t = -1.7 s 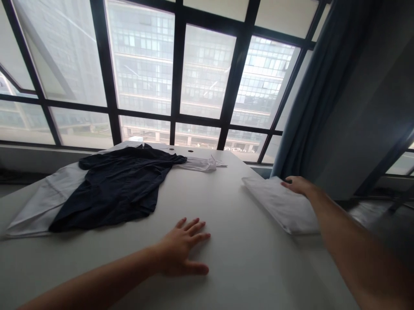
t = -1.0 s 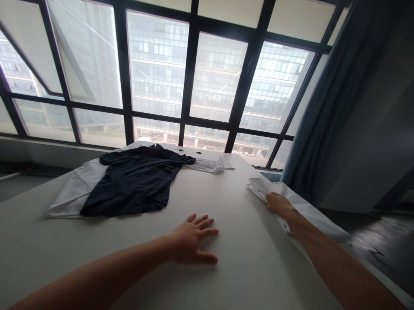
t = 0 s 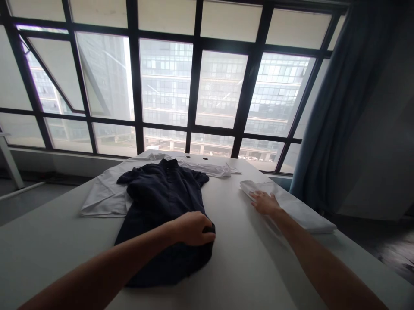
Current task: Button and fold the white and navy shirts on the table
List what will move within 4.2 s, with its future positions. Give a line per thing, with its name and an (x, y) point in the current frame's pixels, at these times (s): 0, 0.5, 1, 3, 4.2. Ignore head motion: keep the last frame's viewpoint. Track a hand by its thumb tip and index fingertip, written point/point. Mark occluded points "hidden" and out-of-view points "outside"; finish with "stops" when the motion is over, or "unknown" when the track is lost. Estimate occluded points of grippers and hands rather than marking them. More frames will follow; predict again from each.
navy short-sleeved shirt: (165, 214) (175, 222) (181, 230) (196, 228) (200, 249)
left hand: (213, 234)/(208, 237) (195, 218)/(194, 207) (195, 226)/(199, 219) unknown
right hand: (251, 202)/(249, 194) (229, 199)/(228, 191) (213, 197)/(216, 195) (206, 246)/(202, 222) (255, 243)/(261, 240)

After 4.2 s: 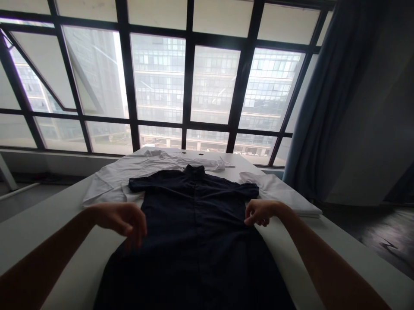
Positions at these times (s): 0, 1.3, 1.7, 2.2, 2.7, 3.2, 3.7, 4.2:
left hand: (135, 234)/(145, 239) (197, 195)/(193, 198) (197, 194)/(193, 196) (198, 191)/(196, 197) (197, 192)/(196, 197) (200, 192)/(197, 197) (198, 194)/(196, 200) (197, 194)/(196, 198)
right hand: (243, 224)/(249, 222) (196, 198)/(200, 198) (197, 192)/(198, 194) stops

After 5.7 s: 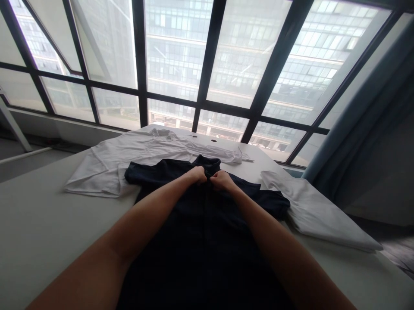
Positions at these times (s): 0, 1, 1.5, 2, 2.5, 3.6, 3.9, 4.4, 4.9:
navy short-sleeved shirt: (202, 227) (203, 221) (203, 225) (199, 219) (201, 224) (200, 211) (201, 211) (199, 214) (201, 217)
left hand: (206, 184)/(204, 183) (208, 174)/(206, 180) (211, 177)/(206, 183) (209, 178)/(209, 182) (204, 176)/(205, 173) (198, 165)/(201, 161) (198, 168)/(200, 161) (195, 166)/(196, 167) (197, 167)/(196, 159)
right hand: (209, 181)/(210, 184) (210, 179)/(207, 179) (207, 181)/(207, 181) (211, 179)/(210, 182) (217, 177)/(216, 177) (214, 167)/(212, 169) (215, 168)/(214, 174) (209, 168)/(206, 164) (220, 164)/(216, 162)

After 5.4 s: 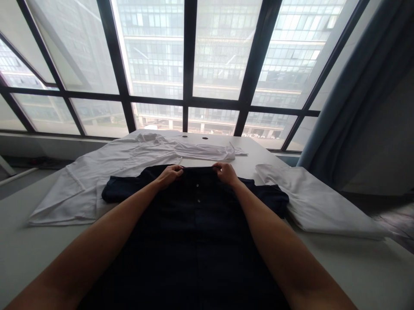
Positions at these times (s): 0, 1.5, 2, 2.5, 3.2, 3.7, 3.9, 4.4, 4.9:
left hand: (186, 172)/(184, 171) (192, 173)/(187, 170) (192, 170)/(190, 162) (186, 167)/(180, 156) (190, 170)/(192, 166) (199, 180)/(199, 178) (199, 181)/(199, 180) (202, 180)/(199, 178) (202, 180)/(200, 182)
right hand: (213, 168)/(210, 167) (206, 156)/(205, 158) (209, 159)/(209, 164) (211, 162)/(214, 164) (209, 163)/(209, 164) (209, 163)/(208, 161) (211, 165)/(209, 161) (205, 162)/(208, 168) (204, 168)/(209, 167)

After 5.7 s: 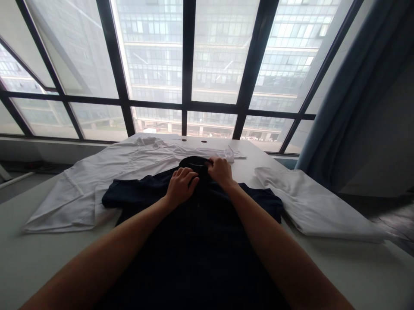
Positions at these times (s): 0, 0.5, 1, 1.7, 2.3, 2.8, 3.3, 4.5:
navy short-sleeved shirt: (194, 229) (193, 230) (195, 220) (192, 234) (192, 234) (191, 237) (190, 240) (195, 250)
left hand: (198, 178)/(198, 176) (169, 175)/(166, 174) (166, 159)/(164, 157) (172, 195)/(168, 184) (171, 192)/(169, 182) unknown
right hand: (205, 163)/(205, 164) (221, 183)/(224, 183) (230, 160)/(232, 160) (212, 192)/(220, 182) (214, 189)/(221, 179) (220, 199)/(224, 196) (210, 237)/(208, 216) (199, 250)/(198, 235)

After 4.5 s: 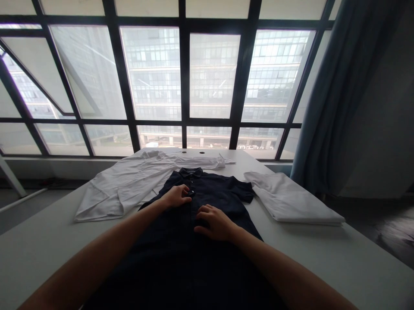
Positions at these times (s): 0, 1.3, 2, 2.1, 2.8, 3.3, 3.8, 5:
navy short-sleeved shirt: (193, 236) (196, 222) (197, 230) (196, 230) (189, 227) (191, 228) (189, 227) (193, 229)
left hand: (190, 198)/(189, 193) (180, 181)/(177, 175) (182, 195)/(180, 188) (182, 195)/(179, 188) (182, 196)/(180, 189) (182, 195)/(180, 189) (193, 204)/(197, 194) (179, 184)/(177, 181)
right hand: (194, 231)/(194, 222) (183, 209)/(177, 203) (242, 193)/(245, 192) unknown

